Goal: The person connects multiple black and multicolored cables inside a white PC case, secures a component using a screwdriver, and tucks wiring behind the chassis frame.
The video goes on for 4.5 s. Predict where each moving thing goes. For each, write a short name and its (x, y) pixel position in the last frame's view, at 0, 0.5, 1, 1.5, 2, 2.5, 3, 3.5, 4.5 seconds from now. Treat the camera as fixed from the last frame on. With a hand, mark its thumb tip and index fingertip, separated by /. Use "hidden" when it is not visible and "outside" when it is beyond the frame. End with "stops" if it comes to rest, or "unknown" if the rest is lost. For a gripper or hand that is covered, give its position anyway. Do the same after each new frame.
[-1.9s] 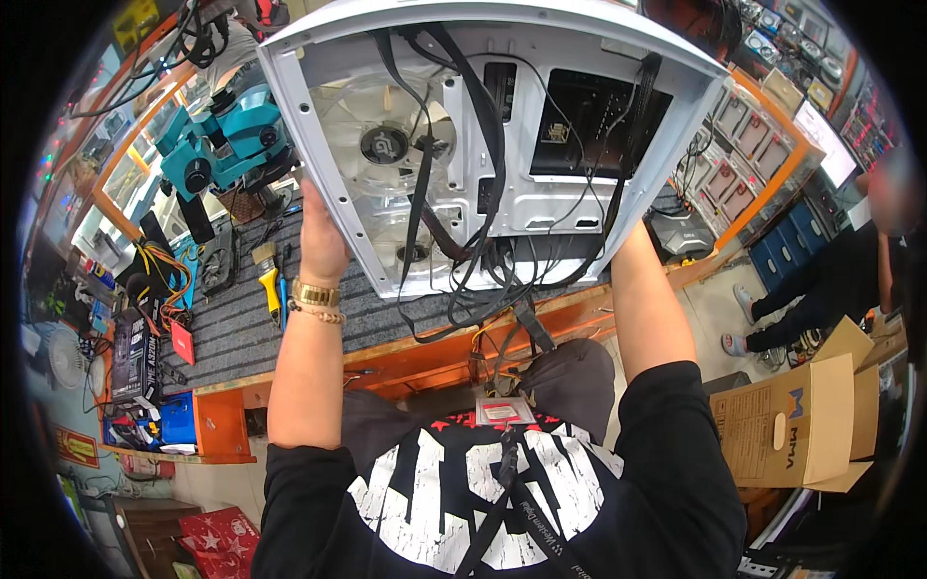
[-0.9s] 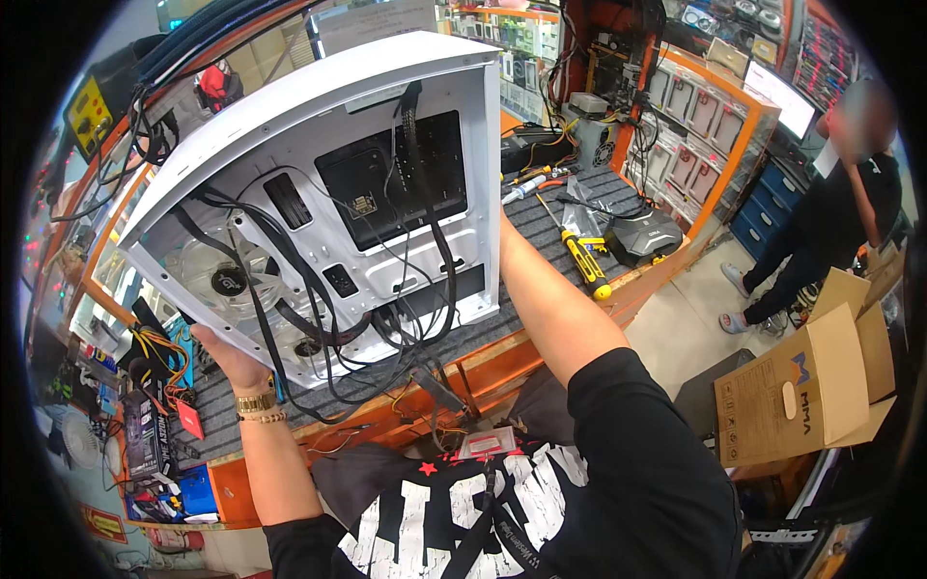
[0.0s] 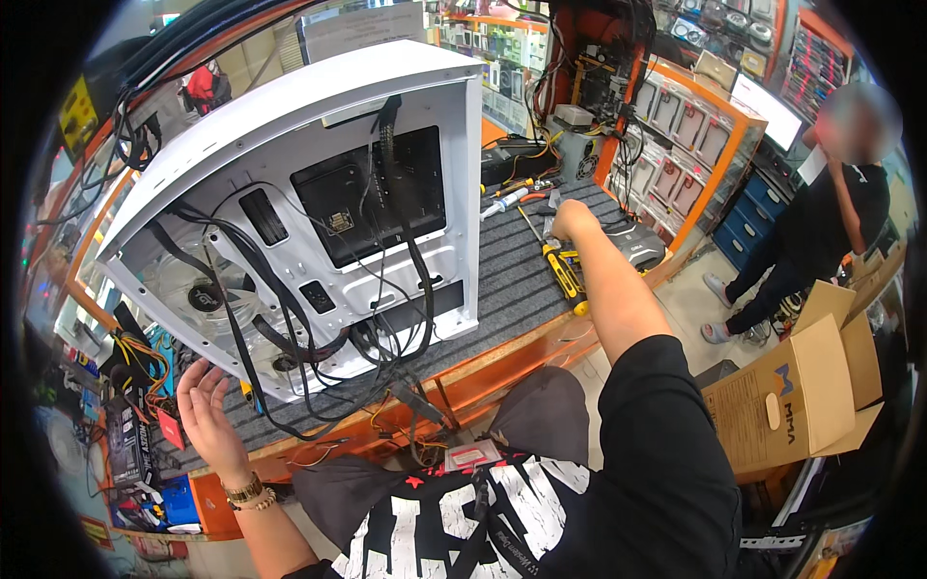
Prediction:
clear zip tie bag with blue and yellow label: (558, 234) (566, 218) (570, 251) (542, 286) (531, 291) (533, 290) (533, 287) (503, 267) (549, 304)
small dark vape device: (168, 462) (168, 462) (168, 462) (168, 462) (173, 469) (141, 471) (226, 467) (421, 462) (546, 319)
left hand: (188, 391)/(195, 366) (197, 398)/(205, 376) (203, 403)/(208, 398) (153, 462)/(153, 454) (164, 474)/(166, 457) (145, 471)/(136, 459) (228, 480)/(231, 445) (419, 488)/(429, 452) (524, 332)/(520, 328)
right hand: (554, 230)/(564, 226) (568, 188)/(571, 189) (556, 202)/(571, 213) (544, 238)/(542, 223) (528, 272)/(525, 252) (506, 260)/(524, 252) (523, 259)/(526, 249) (511, 267)/(510, 261) (528, 287)/(526, 280)

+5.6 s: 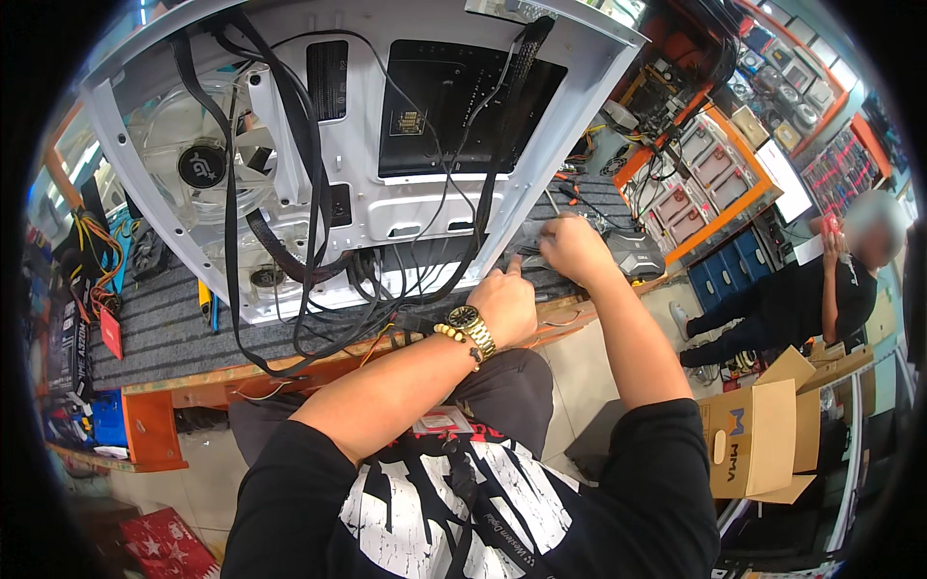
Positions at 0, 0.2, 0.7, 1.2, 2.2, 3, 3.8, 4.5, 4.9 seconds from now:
small dark vape device: hidden hidden hidden (506, 398) outside outside (190, 578) (190, 560) (122, 401)
black zip tie: hidden hidden hidden (521, 222) (559, 219) hidden hidden hidden hidden
left hand: (521, 308)/(514, 300) (520, 306)/(513, 299) (522, 305)/(518, 299) (478, 405)/(495, 394) outside/(428, 550) outside unknown
right hand: (546, 239)/(544, 233) (531, 260)/(542, 248) (536, 238)/(542, 235) (523, 218)/(528, 215) (588, 222)/(584, 233) (544, 240)/(542, 248) (553, 238)/(549, 246) stops

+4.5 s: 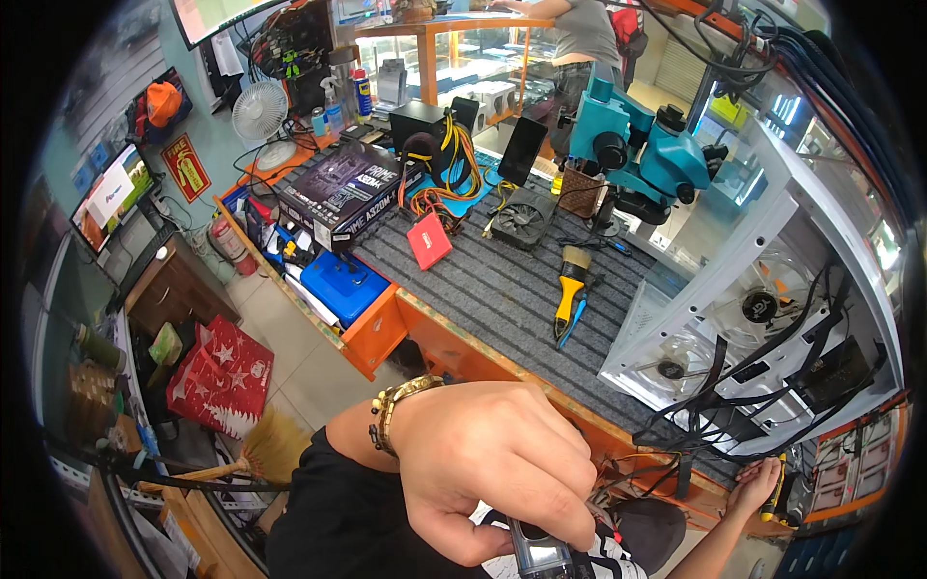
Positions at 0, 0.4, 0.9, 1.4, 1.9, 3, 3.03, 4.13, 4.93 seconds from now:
small dark vape device: (540, 550) (457, 325) (392, 264) stops
black zip tie: hidden hidden hidden (795, 451) hidden (889, 374) (888, 371) (867, 330) (865, 328)
bundle of black case cables: (831, 311) (831, 311) (831, 311) (831, 311) (814, 351) (816, 336) stops
left hand: (517, 524)/(590, 530) (456, 335)/(472, 322) (379, 265)/(399, 248) (385, 245)/(397, 230) (742, 361)/(734, 349) (826, 352)/(820, 351) (826, 350)/(820, 353) (815, 355)/(804, 355) (815, 357)/(804, 353)
right hand: (771, 458)/(767, 461) (769, 459)/(765, 463) (768, 461)/(765, 461) (797, 483)/(792, 484) (791, 370)/(797, 359) unknown

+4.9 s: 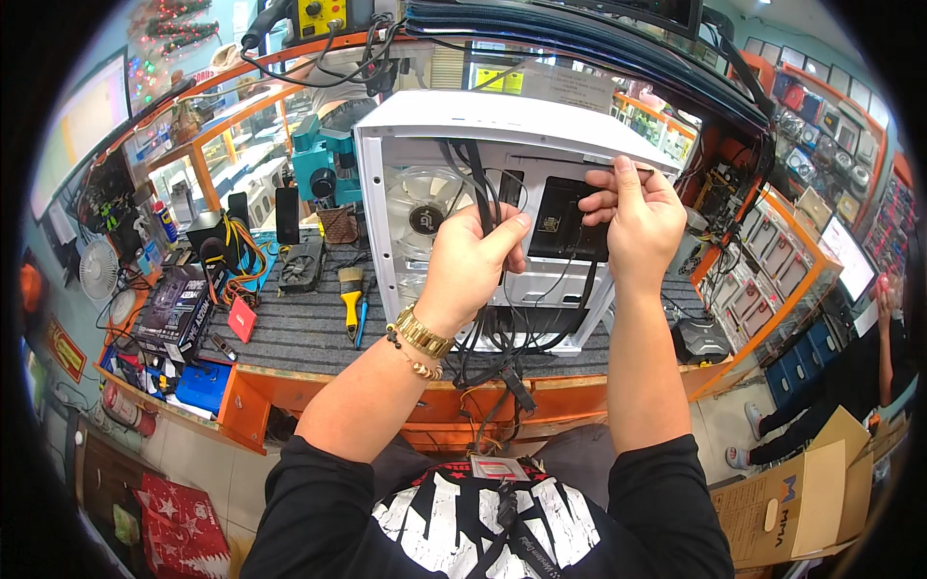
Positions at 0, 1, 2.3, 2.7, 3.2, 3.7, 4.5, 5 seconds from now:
black zip tie: (579, 161) (570, 163) (537, 149) (533, 149) (525, 148) (495, 162) (489, 165) (489, 167)
bundle of black case cables: (487, 203) (501, 199) (508, 204) (500, 201) (490, 203) (474, 209) (483, 211) (486, 214)
left hand: (525, 218)/(523, 223) (537, 216)/(547, 212) (496, 219)/(508, 188) (492, 190)/(484, 205) (477, 201)/(486, 189) (463, 228)/(468, 214) (462, 215)/(455, 214) (465, 224)/(450, 229)
right hand: (624, 156)/(610, 166) (621, 153)/(612, 157) (574, 136)/(575, 134) (559, 132)/(566, 131) (538, 136)/(550, 146) (518, 149)/(531, 158) (510, 153)/(521, 157) (511, 167)/(519, 165)

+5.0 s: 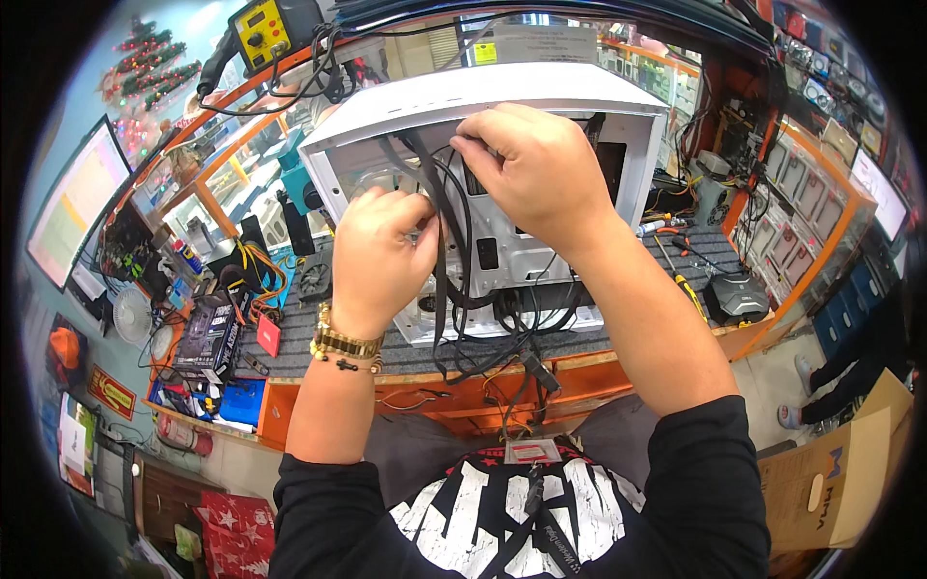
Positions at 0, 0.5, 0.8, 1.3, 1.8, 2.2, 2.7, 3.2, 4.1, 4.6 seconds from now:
black zip tie: (445, 151) (445, 154) (462, 164) (477, 155) (479, 151) (479, 150) (475, 147) (477, 145) (493, 154) (487, 150)
bundle of black case cables: (446, 203) (459, 235) (459, 235) (459, 235) (459, 235) (459, 235) (459, 235) (455, 191) (470, 167) (466, 163)
left hand: (437, 214)/(421, 223) (433, 222)/(415, 232) (465, 197)/(455, 207) (476, 175)/(473, 173) (468, 168)/(466, 163) (471, 168)/(465, 165) (468, 165)/(464, 162) (462, 162)/(445, 167) (495, 185)/(487, 201) (489, 181)/(487, 192)
right hand: (464, 146)/(474, 141) (472, 149)/(463, 137) (478, 159)/(472, 147) (486, 158)/(476, 148) (499, 149)/(480, 136) (502, 147)/(481, 136) (490, 149)/(477, 138) (496, 145)/(505, 144) (503, 164)/(513, 156) (496, 165)/(504, 164)

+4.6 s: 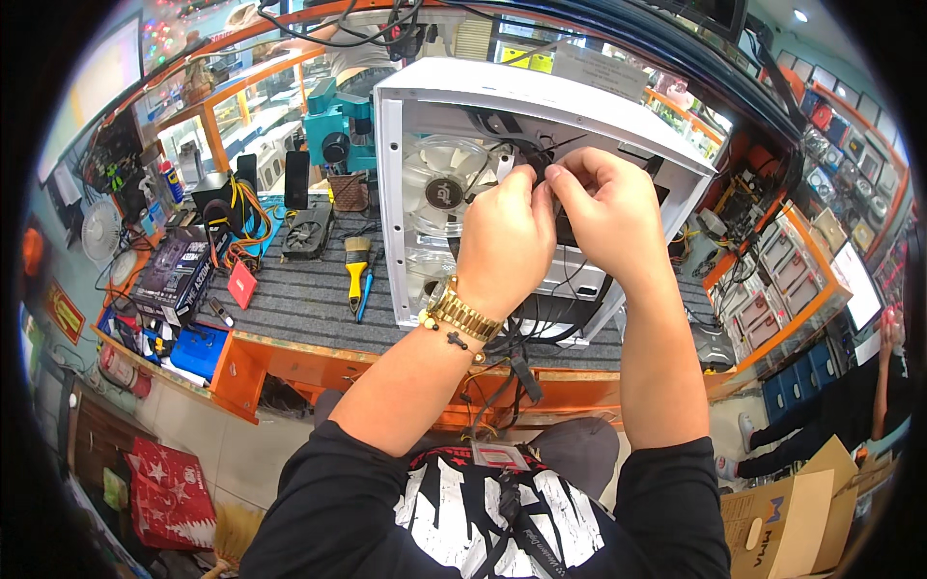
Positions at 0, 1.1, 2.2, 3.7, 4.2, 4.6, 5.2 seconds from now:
bundle of black case cables: (536, 162) (551, 205) (553, 201) (551, 185) (530, 136) (562, 190) (567, 192)
left hand: (544, 185)/(536, 195) (538, 175)/(535, 170) (541, 178)/(538, 160) (536, 189)/(550, 163) (565, 195)/(557, 152) (554, 190)/(552, 157) (552, 183)/(553, 155)
right hand: (558, 173)/(561, 173) (553, 171)/(556, 177) (555, 166)/(563, 160) (560, 163)/(567, 168) (560, 167)/(568, 164) (587, 156)/(581, 127) (589, 156)/(594, 150)

